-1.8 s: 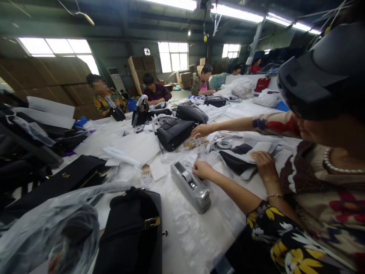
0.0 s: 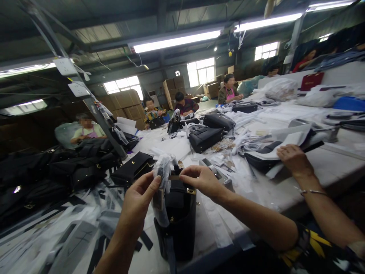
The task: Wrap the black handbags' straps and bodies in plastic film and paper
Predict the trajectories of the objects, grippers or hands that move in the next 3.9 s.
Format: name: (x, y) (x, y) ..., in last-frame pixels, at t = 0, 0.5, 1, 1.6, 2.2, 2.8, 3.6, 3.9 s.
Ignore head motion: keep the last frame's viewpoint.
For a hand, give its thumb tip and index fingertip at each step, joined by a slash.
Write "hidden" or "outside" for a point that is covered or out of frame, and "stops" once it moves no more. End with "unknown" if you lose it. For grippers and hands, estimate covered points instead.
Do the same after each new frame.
black handbag with wrapped strap: (176, 215) (175, 218) (171, 224) (169, 225) (169, 225) (171, 228) (180, 225) (182, 225)
strip of clear tape: (175, 178) (166, 176) (159, 180) (164, 181) (157, 181) (158, 183) hidden hidden
left hand: (162, 176)/(161, 170) (161, 179)/(162, 171) (158, 177)/(139, 166) (157, 179)/(148, 166) (161, 180)/(150, 168) (158, 184)/(156, 178) (158, 192)/(162, 174) (161, 199)/(163, 174)
right hand: (179, 177)/(179, 178) (169, 172)/(164, 180) (162, 180)/(164, 183) (174, 180)/(166, 174) (164, 182)/(161, 176) (161, 183)/(163, 177) (161, 183)/(165, 183) (160, 185)/(163, 182)

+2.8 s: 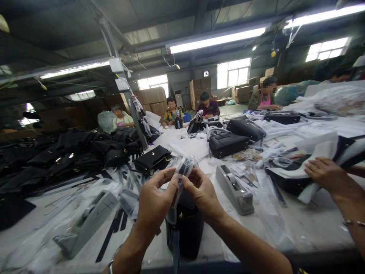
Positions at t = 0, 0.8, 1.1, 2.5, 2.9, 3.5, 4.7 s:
black handbag with wrapped strap: (185, 221) (189, 221) (190, 222) hidden hidden (185, 206) (187, 220)
short piece of clear tape: hidden hidden hidden hidden (243, 177) (248, 191) hidden
left hand: (179, 178)/(177, 171) (179, 184)/(185, 169) (180, 191)/(186, 169) unknown
right hand: (182, 177)/(183, 172) (182, 177)/(185, 178) (182, 178)/(183, 177) (238, 184)/(241, 190) (246, 182)/(246, 187) (251, 197)/(250, 201) (188, 183)/(189, 187)

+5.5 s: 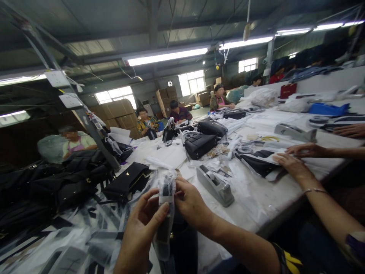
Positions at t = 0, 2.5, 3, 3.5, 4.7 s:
black handbag with wrapped strap: (180, 240) (203, 131) stops
black handbag with gold clasp: (127, 182) (135, 173) (145, 192) (169, 241) (167, 233)
left hand: (168, 201)/(159, 190) (127, 171)/(123, 170) unknown

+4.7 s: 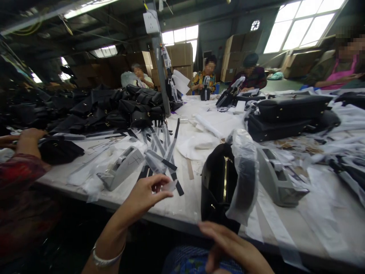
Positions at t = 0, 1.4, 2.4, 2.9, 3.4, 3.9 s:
small translucent plastic film: (167, 186) (201, 273) (218, 256) (218, 241) (218, 230) (219, 257)
left hand: (173, 193)/(171, 185) (202, 273)/(198, 251) (217, 233)/(211, 219) (216, 229)/(212, 216) (214, 241)/(221, 235) (209, 257)/(213, 246)
right hand: (217, 273)/(204, 232) (224, 256)/(222, 252) (236, 238)/(228, 229) (222, 225)/(222, 227) (221, 221)/(224, 238) (220, 224)/(222, 238)

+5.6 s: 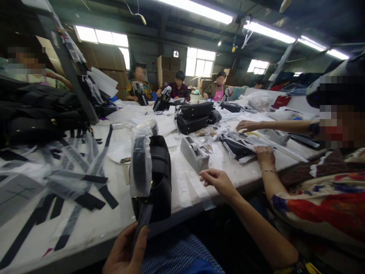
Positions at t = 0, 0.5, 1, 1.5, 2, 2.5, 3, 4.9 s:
black handbag with gold clasp: hidden (151, 180) (151, 181) (149, 181) (148, 180) (149, 185) (161, 182) hidden
short piece of clear tape: (197, 176) (146, 217) hidden hidden hidden hidden hidden hidden
small translucent plastic film: hidden (141, 229) (146, 227) (152, 224) (147, 226) (149, 220) (218, 187) hidden
right hand: (201, 173)/(200, 176) (145, 216)/(151, 229) (150, 218)/(147, 227) (148, 220)/(143, 224) (140, 258)/(131, 231) (167, 182)/(162, 181) (143, 57)/(149, 93) unknown

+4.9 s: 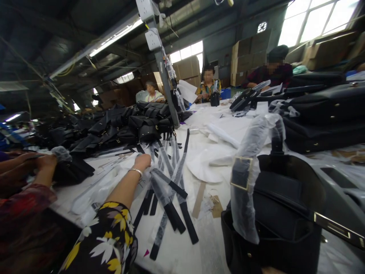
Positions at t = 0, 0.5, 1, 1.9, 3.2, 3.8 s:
black handbag with gold clasp: hidden hidden (276, 225) (278, 249) (270, 243) (270, 242)
small translucent plastic film: hidden (155, 161) (159, 175) outside outside outside
left hand: (153, 164)/(151, 160) (160, 164)/(159, 160) (167, 161)/(166, 159) outside outside outside

